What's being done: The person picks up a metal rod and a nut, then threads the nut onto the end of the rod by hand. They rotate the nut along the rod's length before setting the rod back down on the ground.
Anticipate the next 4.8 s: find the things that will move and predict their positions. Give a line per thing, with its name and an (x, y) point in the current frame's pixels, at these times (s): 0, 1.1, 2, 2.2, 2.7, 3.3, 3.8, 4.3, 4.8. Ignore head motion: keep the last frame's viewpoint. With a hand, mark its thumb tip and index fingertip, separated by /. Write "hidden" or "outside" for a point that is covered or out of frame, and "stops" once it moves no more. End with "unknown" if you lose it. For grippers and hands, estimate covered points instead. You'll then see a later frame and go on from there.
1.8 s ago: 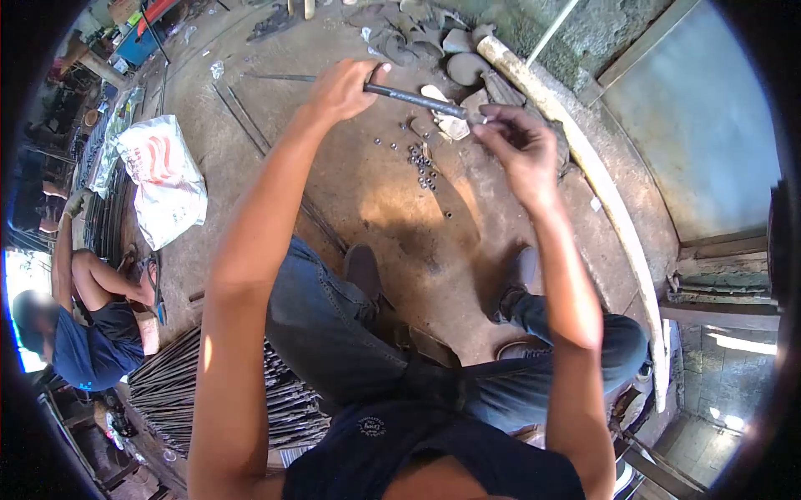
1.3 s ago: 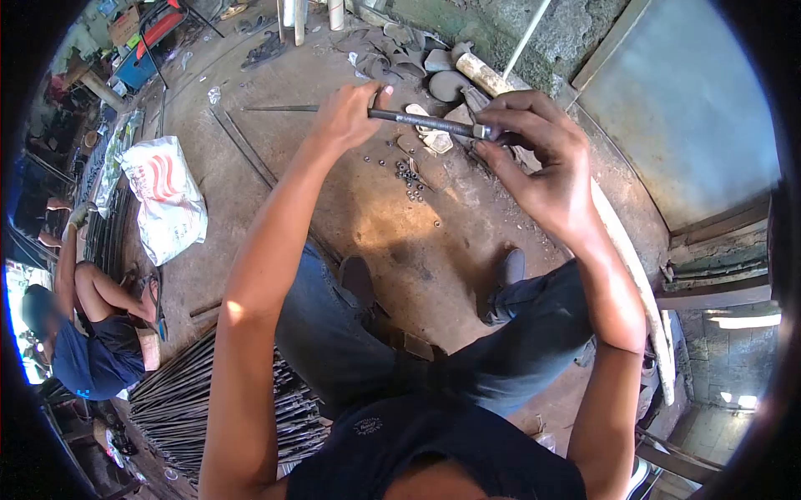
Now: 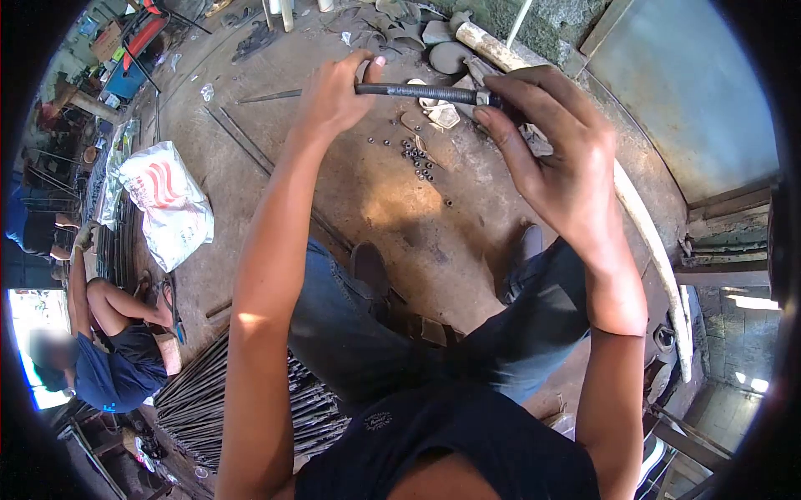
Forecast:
long threaded metal rod: (365, 89) (372, 93) (373, 97) (373, 96) (375, 100) (377, 100) (381, 105) stops
steel hex nut: (483, 97) (492, 111) (488, 115) (488, 115) (488, 118) (488, 122) (489, 125) stops
left hand: (383, 62)/(369, 59) (390, 69)/(372, 62) (390, 72)/(375, 68) (390, 72)/(375, 67) (394, 77)/(378, 72) (396, 77)/(381, 74) (400, 84)/(385, 81) stops
right hand: (491, 116)/(496, 86) (481, 128)/(494, 96) (485, 137)/(501, 111) (472, 129)/(488, 104) (481, 139)/(491, 110) (473, 135)/(499, 117) (483, 144)/(494, 116) (475, 143)/(492, 115) (486, 159)/(493, 137)

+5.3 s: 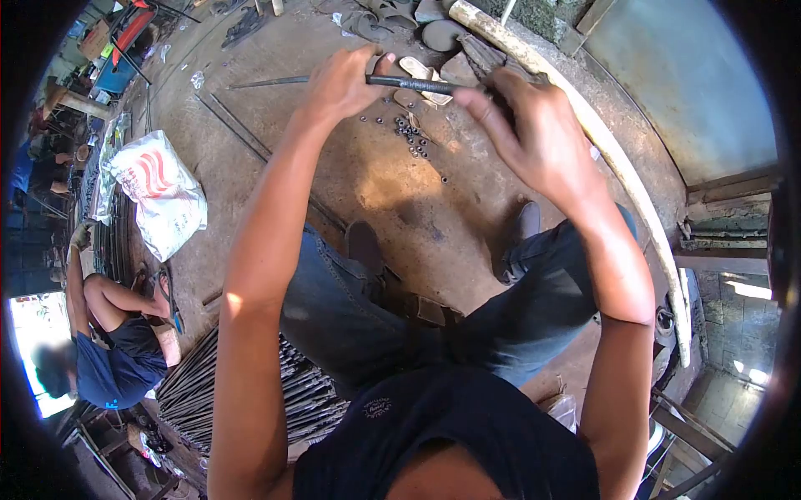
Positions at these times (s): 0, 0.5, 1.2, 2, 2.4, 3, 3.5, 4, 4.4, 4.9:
steel hex nut: (481, 97) (479, 97) (477, 105) (475, 100) (472, 111) stops
left hand: (393, 61)/(376, 56) (394, 62)/(378, 59) (395, 68)/(378, 64) (397, 68)/(378, 66) (398, 73)/(382, 66) (399, 76)/(381, 66) (399, 73)/(379, 65) (401, 77)/(381, 62) stops
right hand: (468, 107)/(478, 82) (467, 130)/(476, 113) (455, 118)/(469, 108) (458, 114)/(468, 75) (475, 103)/(477, 66) (462, 111)/(472, 88) (455, 124)/(472, 83) (462, 124)/(478, 78) (477, 126)/(477, 93) (465, 122)/(478, 84)

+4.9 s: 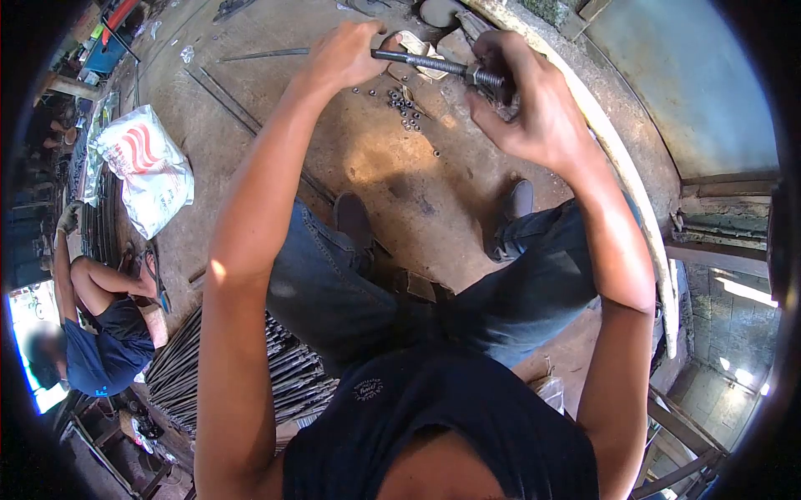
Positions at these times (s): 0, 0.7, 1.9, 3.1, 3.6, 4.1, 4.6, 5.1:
long threaded metal rod: (376, 54) (376, 55) (384, 59) (388, 59) (391, 61) stops
left hand: (401, 46)/(378, 32) (396, 46)/(379, 36) (402, 52)/(383, 43) (409, 51)/(389, 39) (410, 53)/(389, 44) (412, 56)/(389, 47) stops
right hand: (468, 83)/(483, 46) (461, 90)/(477, 57) (458, 87)/(472, 62) (458, 93)/(473, 67) (467, 100)/(482, 81) (468, 100)/(480, 77) (469, 95)/(474, 64) (459, 102)/(467, 71)

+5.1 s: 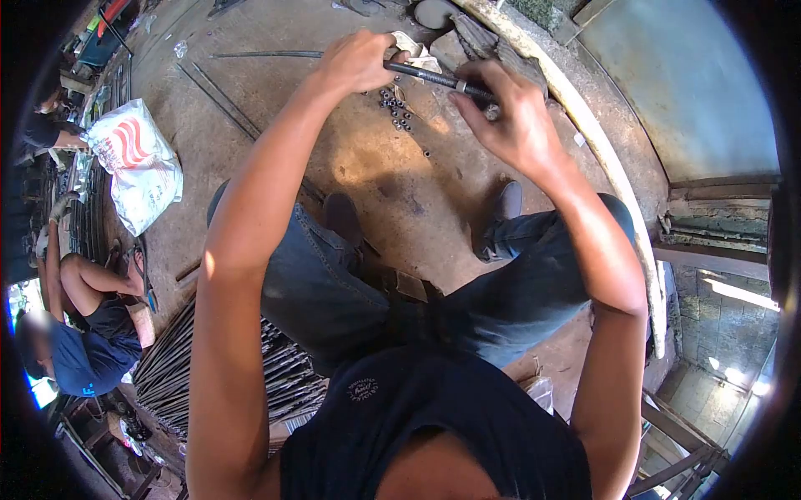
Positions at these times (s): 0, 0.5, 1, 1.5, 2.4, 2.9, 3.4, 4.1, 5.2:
long threaded metal rod: (388, 65) (388, 66) (388, 70) (388, 73) (391, 76) (394, 80) (348, 33) (393, 48) (346, 46)
steel hex nut: (461, 86) (459, 88) (458, 92) (459, 99) (459, 101) (425, 61) (402, 35) (476, 70) (416, 63)
left hand: (412, 60)/(388, 48) (412, 61)/(386, 48) (408, 64)/(385, 56) (410, 68)/(386, 57) (412, 71)/(386, 66) (413, 76)/(388, 73) (370, 36)/(355, 34) (382, 51)/(376, 38) (361, 26)/(350, 17)
right hand: (455, 100)/(465, 70) (454, 96)/(469, 74) (449, 104)/(471, 85) (451, 108)/(466, 79) (456, 107)/(464, 84) (450, 103)/(475, 121) (511, 87)/(516, 91) (397, 130)/(403, 120) (481, 58)/(489, 32)

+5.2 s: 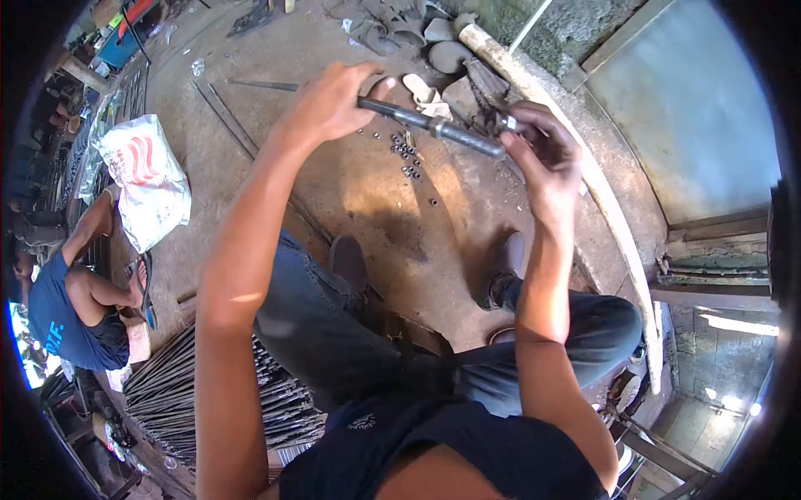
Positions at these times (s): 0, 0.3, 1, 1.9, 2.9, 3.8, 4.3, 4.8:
long threaded metal rod: (369, 104) (346, 100) (340, 93) (352, 102) (360, 109) stops
steel hex nut: (437, 126) (410, 112) (406, 101) (414, 116) (421, 122) stops
steel hex nut: (507, 124) (505, 164) (460, 160) (485, 167) (489, 170) (498, 171) (497, 177) (493, 169)
left hand: (386, 84)/(375, 72) (365, 78)/(355, 70) (357, 75)/(347, 68) (377, 86)/(365, 84) (381, 88)/(368, 89) (384, 89)/(373, 85) (388, 93)/(374, 89) (391, 93)/(372, 93)
right hand: (502, 136)/(513, 109) (497, 184)/(511, 152) (464, 183)/(463, 143) (476, 186)/(493, 156) (478, 182)/(500, 166) (490, 189)/(506, 158) (489, 188)/(507, 169) (483, 188)/(506, 163)

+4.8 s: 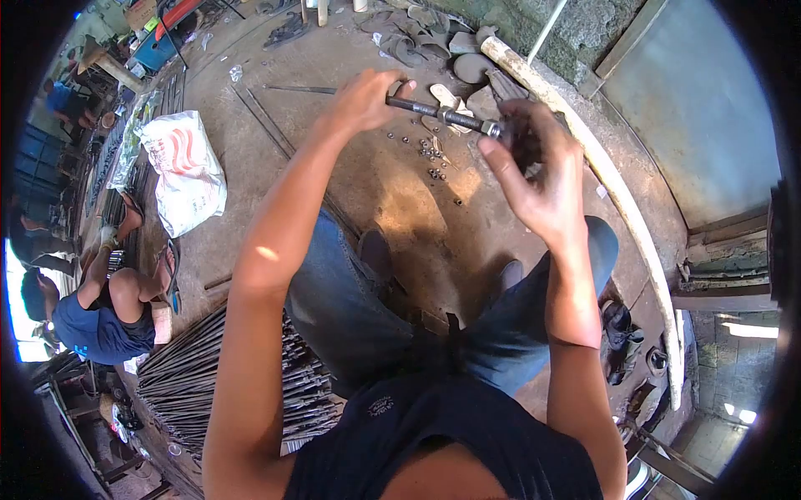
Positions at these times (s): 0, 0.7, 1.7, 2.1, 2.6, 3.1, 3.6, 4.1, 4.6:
steel hex nut: (444, 114) (444, 117) (446, 123) (447, 123) (449, 125) (448, 126) (452, 130) stops
steel hex nut: (492, 129) (493, 132) (486, 135) (486, 136) (487, 139) (479, 140) stops
left hand: (414, 86)/(398, 88) (416, 92)/(403, 91) (421, 95)/(405, 91) (420, 96)/(405, 91) (422, 99)/(407, 93) (422, 98)/(404, 93) (426, 104)/(405, 96) stops
right hand: (484, 144)/(502, 125) (489, 145)/(502, 126) (478, 156)/(497, 142) (480, 146)/(490, 113) (484, 156)/(485, 119) (465, 149)/(481, 112) (463, 142)/(483, 125) (474, 149)/(487, 131) (466, 155)/(481, 129)

